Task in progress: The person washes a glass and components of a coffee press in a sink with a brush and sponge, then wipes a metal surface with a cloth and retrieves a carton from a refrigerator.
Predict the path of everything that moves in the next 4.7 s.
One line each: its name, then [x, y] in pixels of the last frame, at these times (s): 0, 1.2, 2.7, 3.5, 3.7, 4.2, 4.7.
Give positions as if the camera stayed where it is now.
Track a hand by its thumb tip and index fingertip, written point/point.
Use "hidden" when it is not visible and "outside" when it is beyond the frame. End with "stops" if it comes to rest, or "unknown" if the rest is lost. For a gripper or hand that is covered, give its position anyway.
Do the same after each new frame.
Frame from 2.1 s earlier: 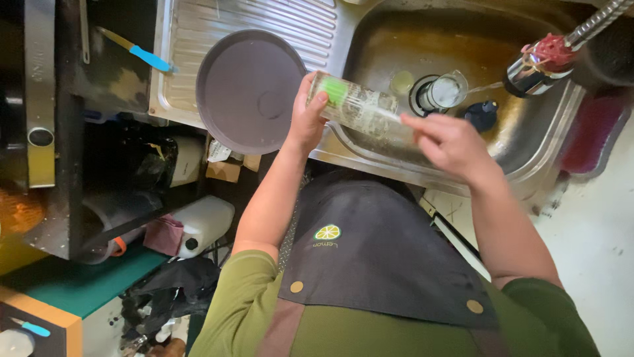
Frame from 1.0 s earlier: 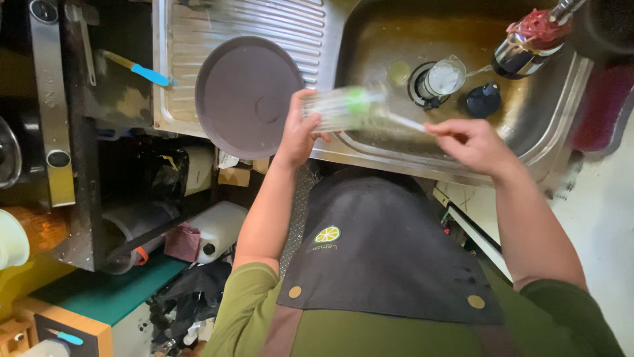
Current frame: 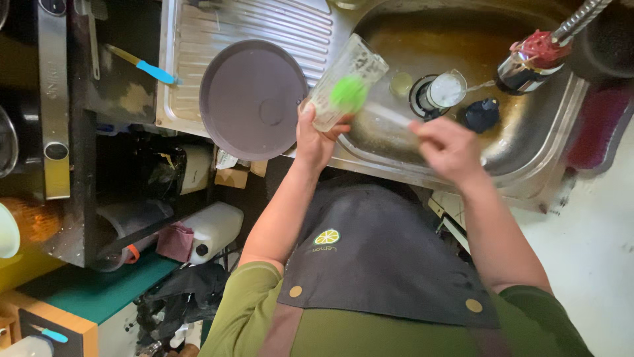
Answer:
ribbed clear drinking glass: [344, 83] [339, 158] [340, 143] [416, 105] [472, 106] [487, 123] [468, 116]
green sponge brush with white handle: [406, 122] [412, 145] [371, 154] [543, 187] [599, 156] outside outside
beige bottle brush with gray handle: hidden [581, 11] [581, 11] [581, 11] [581, 11] [552, 32] hidden
left hand: [312, 103]/[326, 92] [310, 113]/[347, 101] [295, 135]/[311, 125] [389, 98]/[394, 80] [448, 94]/[459, 66] [467, 108]/[477, 78] [450, 108]/[451, 83]
right hand: [422, 140]/[415, 133] [418, 164]/[415, 159] [405, 155]/[396, 143] [520, 194]/[524, 170] [582, 151]/[576, 132] [601, 18]/outside [493, 78]/[487, 65]

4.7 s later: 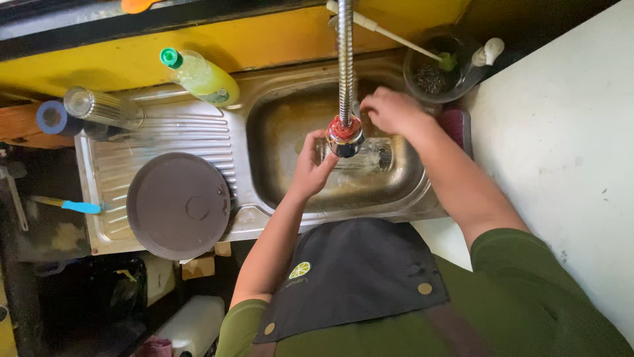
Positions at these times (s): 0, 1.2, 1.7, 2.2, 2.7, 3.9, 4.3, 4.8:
ribbed clear drinking glass: [355, 155] [311, 167] [309, 171] [357, 153] [349, 141] [344, 147] [353, 143] [389, 143]
beige bottle brush with gray handle: hidden hidden [367, 116] [448, 20] [426, 40] stops
left hand: [337, 154]/[331, 134] [297, 167]/[288, 148] [293, 170]/[285, 150] [347, 155]/[345, 125] [352, 138]/[346, 111] [325, 148]/[323, 136] [344, 161]/[332, 141] [383, 114]/[386, 109]
right hand: [372, 114]/[363, 106] [356, 130]/[345, 118] [379, 119]/[366, 108] [439, 45]/[442, 40] [354, 172]/[347, 139] [367, 143]/[365, 111] [375, 127]/[370, 112] [394, 132]/[383, 114]

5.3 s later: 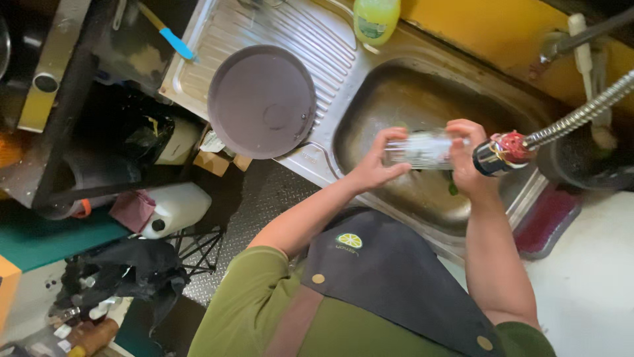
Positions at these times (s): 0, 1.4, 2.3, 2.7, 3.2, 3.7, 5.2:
ribbed clear drinking glass: [424, 151] [412, 159] [414, 155] [424, 161] [412, 159] [418, 163] [410, 162]
left hand: [406, 162]/[400, 131] [389, 158]/[394, 140] [394, 159]/[396, 138] [407, 160]/[418, 149] [381, 154]/[389, 144] [384, 160]/[399, 156] [384, 159]/[392, 145]
right hand: [450, 142]/[449, 134] [435, 165]/[452, 134] [434, 159]/[439, 155] [452, 163]/[453, 154] [417, 178]/[423, 165] [423, 179]/[428, 171] [413, 185]/[426, 173]

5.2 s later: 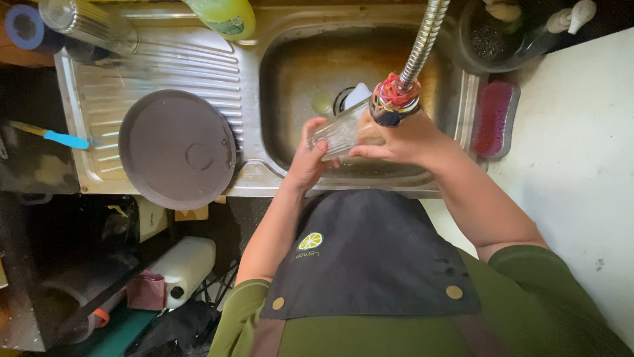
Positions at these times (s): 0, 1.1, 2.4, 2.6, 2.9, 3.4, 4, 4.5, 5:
ribbed clear drinking glass: [345, 132] [340, 135] [351, 115] [353, 113] [351, 113] [352, 107] [352, 107] [348, 114] [359, 112]
left hand: [320, 140]/[324, 119] [313, 135]/[320, 120] [326, 98]/[343, 118] [325, 102]/[343, 119] [323, 103]/[342, 120] [322, 106]/[337, 106] [325, 110]/[335, 105] [321, 111]/[336, 115] [340, 119]/[339, 103]
right hand: [354, 155]/[362, 137] [346, 158]/[345, 140] [346, 141]/[353, 132] [345, 134]/[364, 127] [344, 138]/[357, 128] [345, 117]/[369, 112] [352, 116]/[375, 109] [361, 129]/[364, 116] [371, 123]/[369, 115]

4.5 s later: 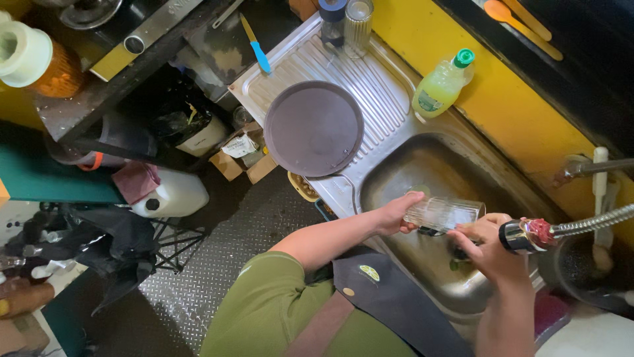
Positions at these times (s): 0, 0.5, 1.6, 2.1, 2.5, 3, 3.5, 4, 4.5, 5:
ribbed clear drinking glass: [445, 215] [449, 221] [442, 221] [441, 218] [456, 223] [454, 227] [453, 220] [441, 213] stops
left hand: [423, 195]/[429, 207] [429, 212]/[433, 201] [424, 200]/[431, 212] [420, 199]/[425, 202] [432, 212]/[437, 206] [433, 217]/[440, 213] [436, 222]/[439, 203] [429, 218]/[429, 192] [428, 215]/[428, 194] [427, 209]/[427, 194]
right hand: [453, 234]/[460, 228] [457, 236]/[457, 230] [436, 241]/[440, 235] [445, 235]/[452, 234] [465, 228]/[467, 233] [466, 231]/[462, 235] [475, 222]/[471, 232] [457, 228]/[456, 231] [455, 224]/[457, 232] [460, 224]/[463, 236]

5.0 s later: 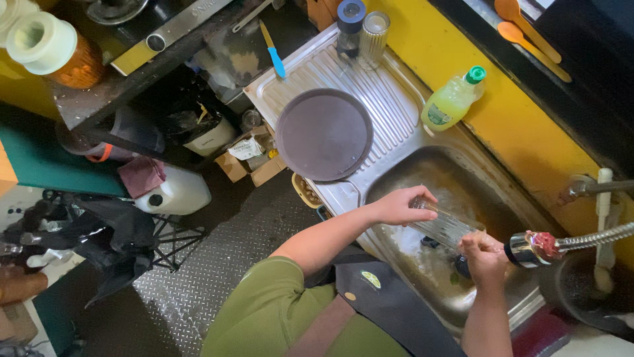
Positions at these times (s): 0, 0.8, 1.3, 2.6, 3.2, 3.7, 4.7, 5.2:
ribbed clear drinking glass: [444, 225] [456, 225] [483, 250] [481, 246] [450, 234] [457, 236] [461, 240] [455, 239]
left hand: [433, 218]/[434, 204] [439, 235]/[446, 208] [482, 267]/[496, 258] [463, 251]/[468, 221] [429, 228]/[432, 219] [425, 241]/[429, 217] [436, 232]/[439, 224] [431, 241]/[437, 221]
right hand: [464, 236]/[466, 249] [480, 236]/[470, 240] [510, 253]/[495, 239] [500, 248]/[521, 238] [463, 237]/[465, 245] [462, 243]/[460, 239] [473, 251]/[467, 252] [465, 250]/[461, 246]

